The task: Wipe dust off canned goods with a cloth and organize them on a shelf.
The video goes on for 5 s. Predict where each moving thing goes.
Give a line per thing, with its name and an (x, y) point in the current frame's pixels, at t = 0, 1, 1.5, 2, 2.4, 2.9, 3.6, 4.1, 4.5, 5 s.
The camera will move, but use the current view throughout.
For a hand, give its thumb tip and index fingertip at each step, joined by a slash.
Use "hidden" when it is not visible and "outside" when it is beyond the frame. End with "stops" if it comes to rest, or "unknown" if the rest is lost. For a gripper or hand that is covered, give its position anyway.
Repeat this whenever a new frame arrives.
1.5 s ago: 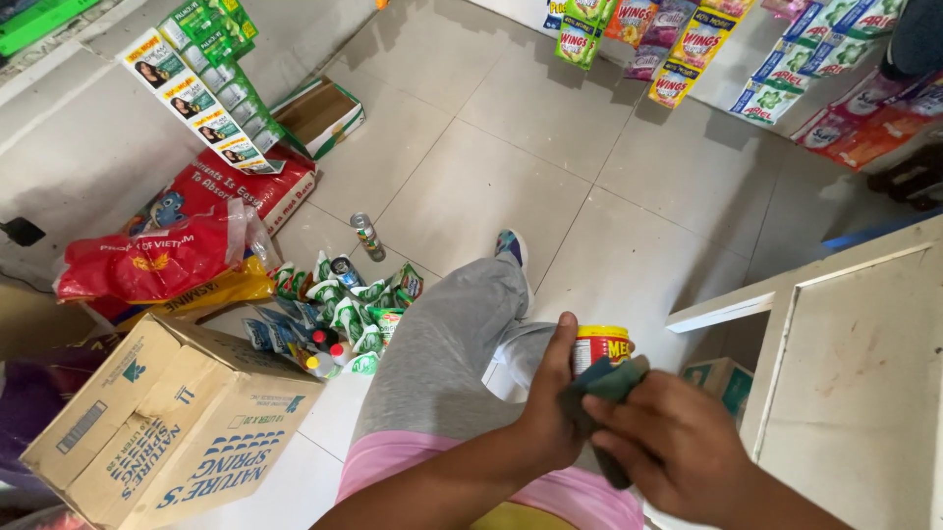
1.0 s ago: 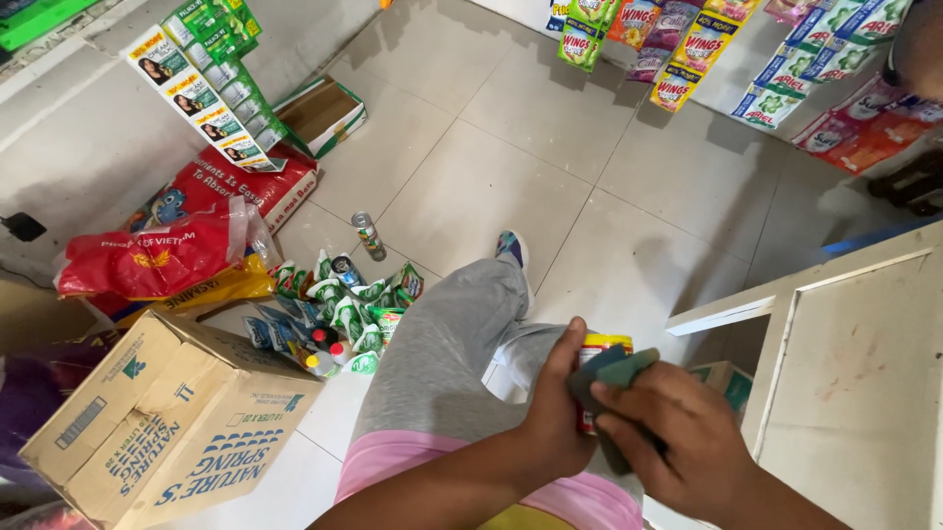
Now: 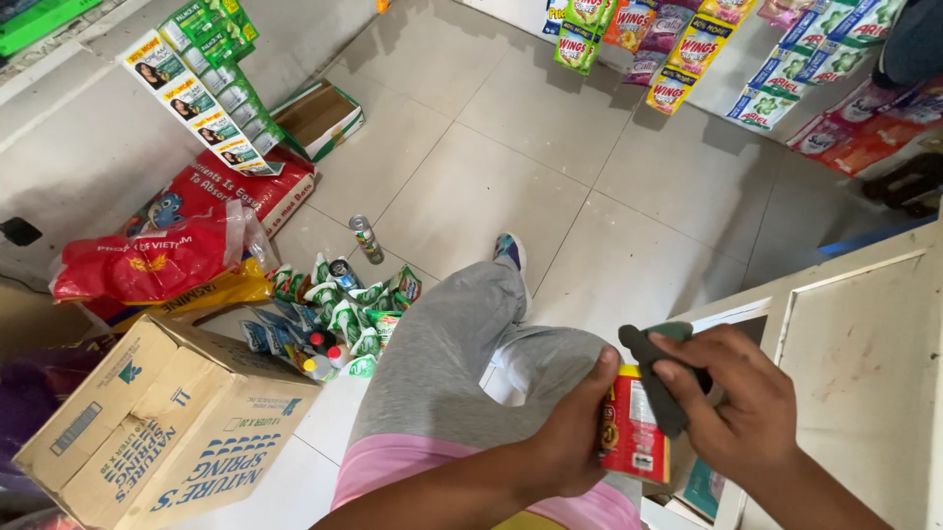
red and yellow Mega sardine can: (634, 424) (609, 387) (608, 406) (647, 421) (609, 378) (607, 379) (611, 376) (611, 400) (648, 412) (623, 368)
dark grey-green cloth: (662, 371) (617, 408) (632, 382) (668, 371) (624, 393) (626, 394) (628, 400) (631, 387) (667, 372) (627, 398)
left hand: (601, 349)/(661, 372) (573, 328)/(643, 368) (584, 340)/(647, 362) (610, 348)/(667, 372) (575, 328)/(638, 355) (571, 317)/(642, 345) (568, 320)/(644, 354) (587, 329)/(666, 363) (602, 339)/(666, 359) (581, 323)/(653, 350)
right hand: (659, 373)/(660, 343) (602, 450)/(602, 409) (628, 409)/(630, 376) (666, 370)/(673, 347) (618, 420)/(619, 384) (621, 418)/(622, 384) (619, 435)/(618, 397) (624, 417)/(628, 383) (664, 378)/(672, 350) (613, 443)/(616, 405)

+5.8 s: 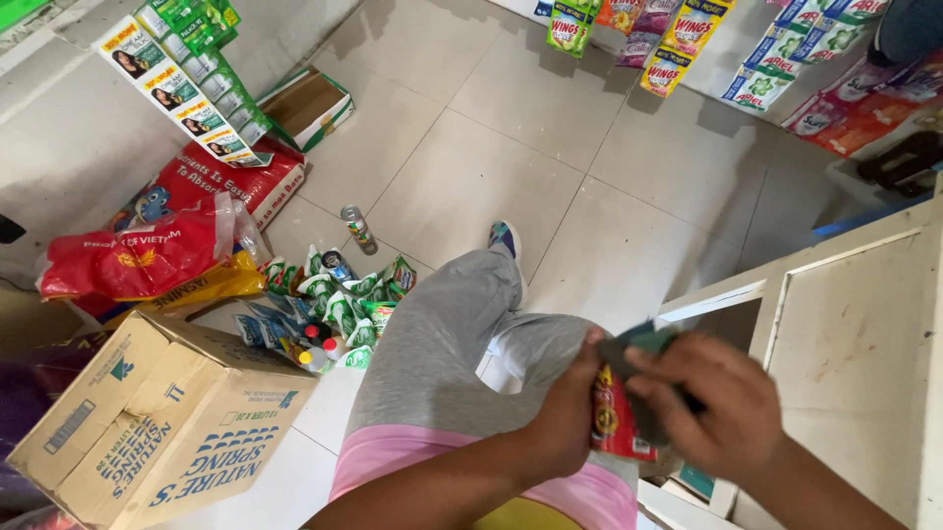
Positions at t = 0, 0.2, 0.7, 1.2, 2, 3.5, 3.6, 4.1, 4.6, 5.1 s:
red and yellow Mega sardine can: (619, 408) (621, 406) (626, 404) (609, 364) (632, 393) (606, 290) (601, 272) (542, 94) outside outside
dark grey-green cloth: (644, 368) (648, 358) (649, 356) (615, 387) (648, 350) (639, 289) (632, 259) (550, 65) outside outside
left hand: (587, 330)/(647, 354) (596, 328)/(653, 352) (593, 332)/(645, 353) (572, 314)/(644, 348) (595, 330)/(648, 351) (624, 304)/(612, 256) (617, 281)/(607, 238) (560, 105)/(544, 57) outside outside
right hand: (633, 391)/(637, 363) (640, 361)/(646, 347) (641, 366)/(647, 345) (604, 421)/(606, 385) (648, 354)/(650, 331) (642, 314)/(644, 282) (634, 268)/(639, 241) (552, 81)/(554, 55) outside outside

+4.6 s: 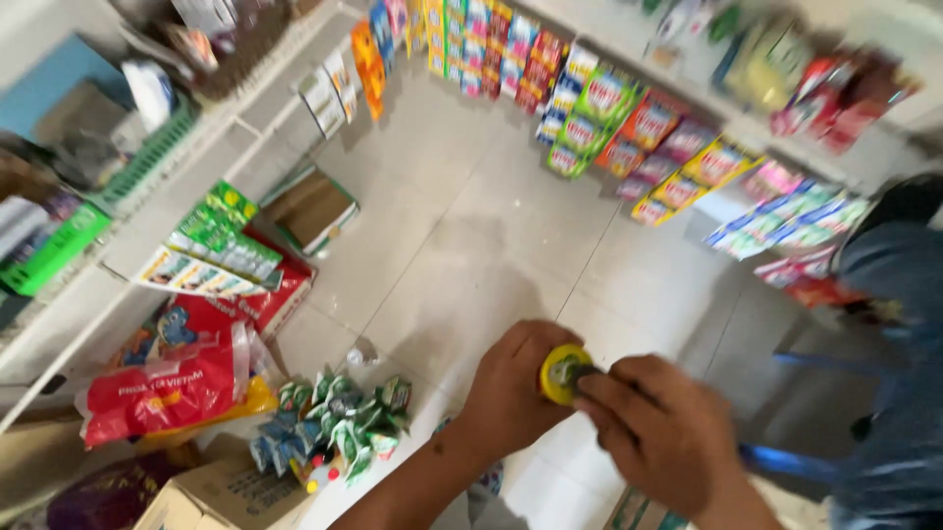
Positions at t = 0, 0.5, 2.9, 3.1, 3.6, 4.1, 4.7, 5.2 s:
red and yellow Mega sardine can: (564, 375) (527, 353) outside outside outside outside outside outside
dark grey-green cloth: (588, 380) (568, 398) hidden outside outside outside outside outside
left hand: (584, 395)/(572, 350) (556, 378)/(535, 326) outside outside outside outside outside outside
right hand: (586, 409)/(587, 386) (540, 392)/(541, 368) unknown

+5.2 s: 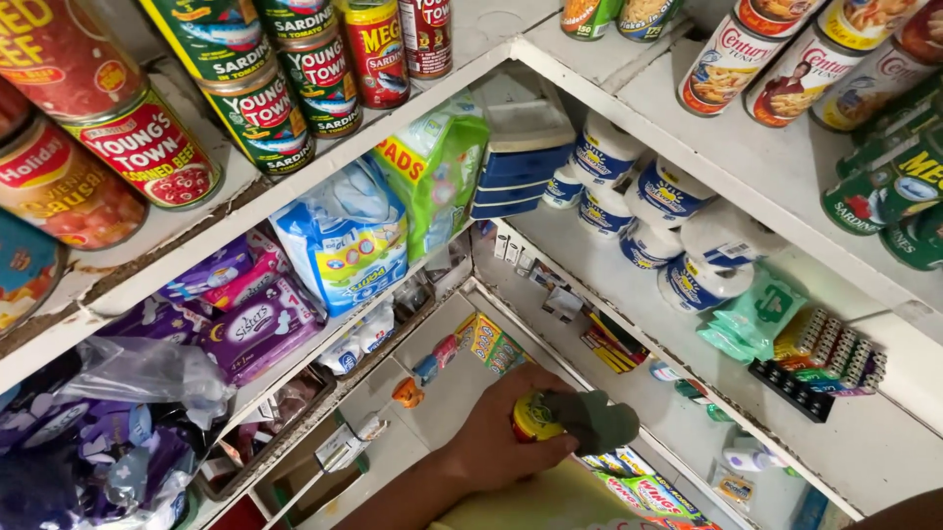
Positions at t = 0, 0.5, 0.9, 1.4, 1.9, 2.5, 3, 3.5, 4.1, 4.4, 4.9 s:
red and yellow Mega sardine can: (535, 418) (537, 417) (537, 417) (527, 414) (512, 403) (507, 400) (492, 372) (478, 370) (437, 331) (426, 314) (430, 199)
dark grey-green cloth: (592, 420) (594, 421) (592, 419) (580, 410) (580, 411) (567, 400) (585, 341) (507, 337) (503, 401) (557, 326) (493, 234)
left hand: (569, 447)/(565, 398) (570, 445)/(565, 397) (570, 442)/(565, 394) (565, 431)/(556, 385) (541, 399)/(521, 364) (545, 405)/(512, 362) (471, 331)/(491, 324) (463, 340)/(478, 311) (415, 306)/(444, 279) (375, 274)/(435, 249) (380, 181)/(402, 121)

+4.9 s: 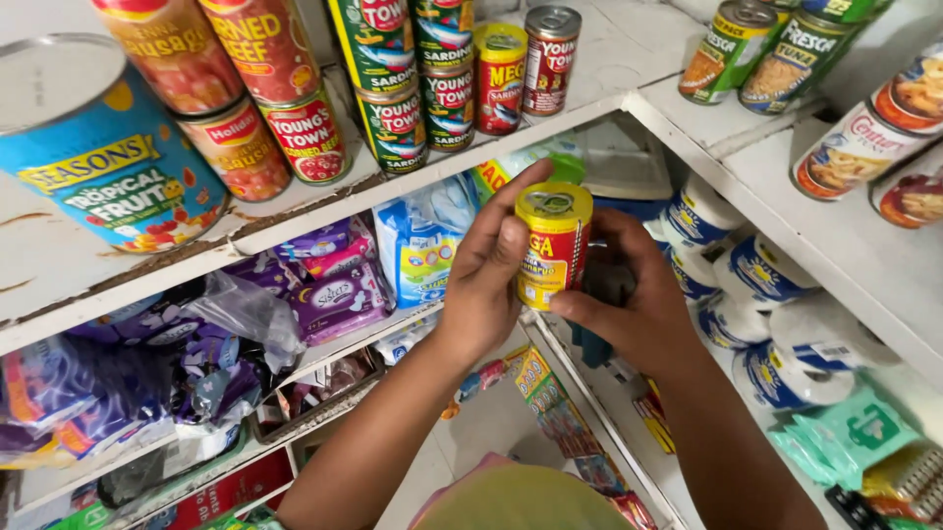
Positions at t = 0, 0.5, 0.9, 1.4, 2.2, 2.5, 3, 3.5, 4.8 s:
red and yellow Mega sardine can: (551, 247) (612, 82) outside outside outside outside outside hidden hidden
dark grey-green cloth: (604, 294) (646, 161) (689, 139) (709, 163) (698, 168) (680, 184) (501, 300) outside outside
left hand: (522, 229)/(546, 171) (642, 132)/outside outside outside outside (636, 29)/outside (514, 327)/(479, 288) outside outside
right hand: (559, 303)/(580, 222) (580, 171)/(642, 86) (649, 134)/(687, 84) (677, 142)/(705, 121) (668, 149)/(692, 131) (690, 145)/(700, 126) (512, 301)/(500, 258) (332, 527)/(293, 503) outside

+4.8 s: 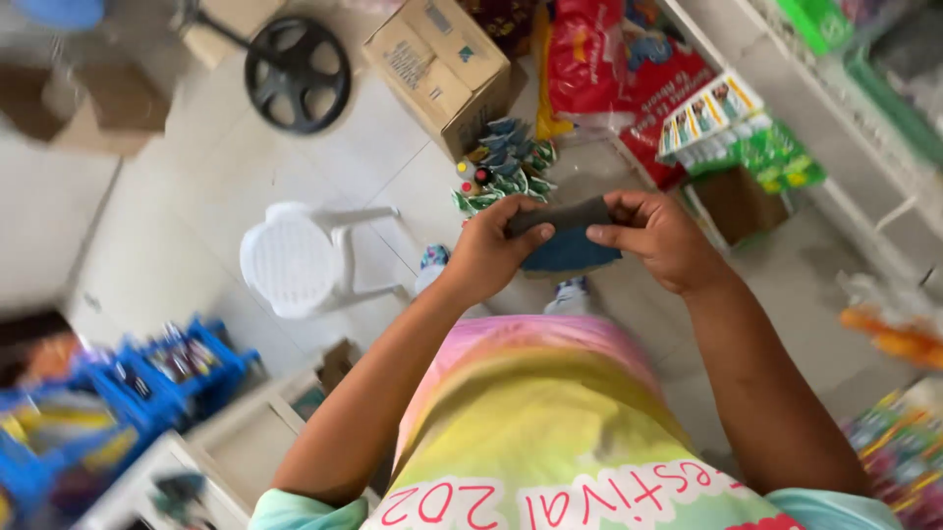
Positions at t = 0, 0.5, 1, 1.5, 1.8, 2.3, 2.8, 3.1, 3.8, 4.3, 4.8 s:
dark grey-green cloth: (566, 236) (488, 253) (472, 252) (481, 234) (476, 228) (475, 214) (480, 114) (433, 70) (438, 82) (455, 79) (401, 54)
small red can with silver lid: (555, 193) (555, 193) (555, 193) (555, 193) (555, 216) (564, 239) (516, 155) (469, 93) (468, 89) (464, 71) (411, 20)
small green and yellow can: hidden hidden hidden (550, 190) (556, 202) (560, 223) (522, 169) (507, 153) (472, 115) (475, 106) (478, 85)
small can with silver pull-tab lid: hidden hidden hidden (553, 178) (557, 189) (557, 208) (509, 162) (493, 149) (452, 117) (438, 105) (421, 91)
left hand: (548, 232)/(543, 221) (480, 245)/(489, 230) (466, 245)/(475, 238) (475, 229)/(483, 224) (469, 225)/(478, 223) (468, 213)/(477, 208) (472, 126)/(499, 115) (433, 85)/(458, 80) (431, 105)/(462, 84) (451, 98)/(472, 74) (411, 52)/(419, 15)
right hand: (594, 236)/(588, 219) (493, 258)/(502, 250) (538, 214)/(537, 220) (572, 189)/(559, 199) (569, 188)/(558, 189) (570, 209)/(564, 210) (527, 135)/(523, 141) (486, 81)/(484, 84) (485, 93)/(470, 99) (460, 112)/(481, 92) (469, 92)/(493, 79)

